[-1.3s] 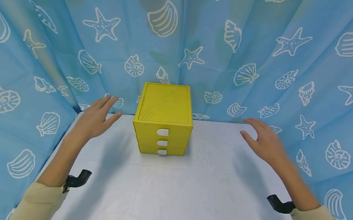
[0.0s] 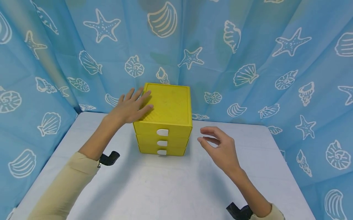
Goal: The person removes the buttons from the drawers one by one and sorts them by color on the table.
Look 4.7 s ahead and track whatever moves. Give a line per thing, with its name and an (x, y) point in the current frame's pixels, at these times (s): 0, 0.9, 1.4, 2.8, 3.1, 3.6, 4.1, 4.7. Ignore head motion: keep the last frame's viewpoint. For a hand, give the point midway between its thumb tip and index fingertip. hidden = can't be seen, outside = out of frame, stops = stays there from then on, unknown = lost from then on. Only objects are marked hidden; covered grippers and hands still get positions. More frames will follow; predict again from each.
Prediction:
yellow drawer with white handle: (163, 130) (163, 130) (163, 130) (161, 133) (161, 134) (160, 141) (159, 146) (158, 149)
right hand: (201, 134) (173, 137) (169, 135) (167, 135) (167, 137) (166, 146) (166, 155) (165, 163)

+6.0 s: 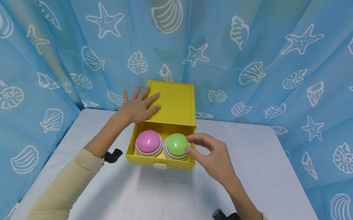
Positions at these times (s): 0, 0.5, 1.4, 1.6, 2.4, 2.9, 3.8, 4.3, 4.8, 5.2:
green button with white base: (177, 146) (177, 146) (177, 146) (177, 146) (181, 137) (195, 131) (220, 130) (224, 129) (227, 132) (224, 133)
right hand: (188, 143) (181, 139) (178, 145) (178, 146) (183, 135) (197, 129) (220, 127) (225, 127) (228, 129) (225, 130)

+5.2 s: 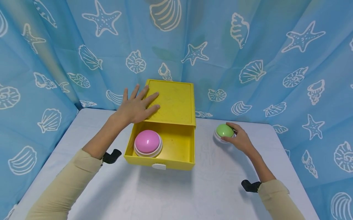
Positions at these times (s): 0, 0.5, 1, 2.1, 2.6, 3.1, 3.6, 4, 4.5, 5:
green button with white base: (224, 133) (217, 132) stops
right hand: (225, 130) (218, 128) (218, 128) (214, 121) (207, 125) (185, 132) (165, 136) (156, 138) (150, 140) (150, 143)

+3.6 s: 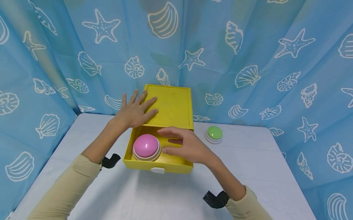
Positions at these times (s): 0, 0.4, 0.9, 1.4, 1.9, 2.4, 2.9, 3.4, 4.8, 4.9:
pink button with white base: (147, 147) (147, 147) (146, 147) (146, 147) (150, 146) (160, 141) (190, 130) (212, 133) (218, 149) (218, 149)
right hand: (164, 139) (155, 141) (149, 144) (149, 146) (152, 145) (163, 138) (192, 129) (213, 132) (219, 146) (219, 146)

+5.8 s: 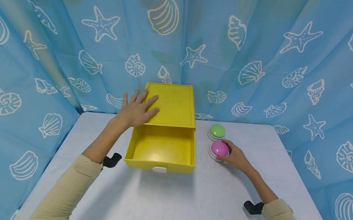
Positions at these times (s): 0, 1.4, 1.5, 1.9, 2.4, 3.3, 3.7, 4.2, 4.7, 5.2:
yellow drawer with white handle: (161, 151) (161, 151) (161, 151) (161, 151) (161, 151) (161, 151) (161, 151) (161, 149) (162, 145) (163, 141)
right hand: (219, 147) (221, 143) (221, 142) (216, 141) (201, 156) (177, 174) (170, 174) (168, 168) (169, 159) (170, 149)

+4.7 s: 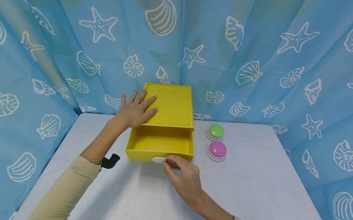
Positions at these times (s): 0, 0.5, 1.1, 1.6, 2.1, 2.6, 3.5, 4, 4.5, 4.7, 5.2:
yellow drawer with white handle: (161, 145) (161, 142) (162, 136) (163, 132) stops
yellow drawer with white handle: hidden hidden (162, 144) (162, 144) (162, 144) (162, 144) (162, 144) (162, 148) (161, 152) (161, 155) (160, 158)
right hand: (167, 159) (168, 150) (169, 139) (169, 135) (169, 139) (170, 147) (169, 147) (168, 150) (167, 158) (167, 163) (167, 171)

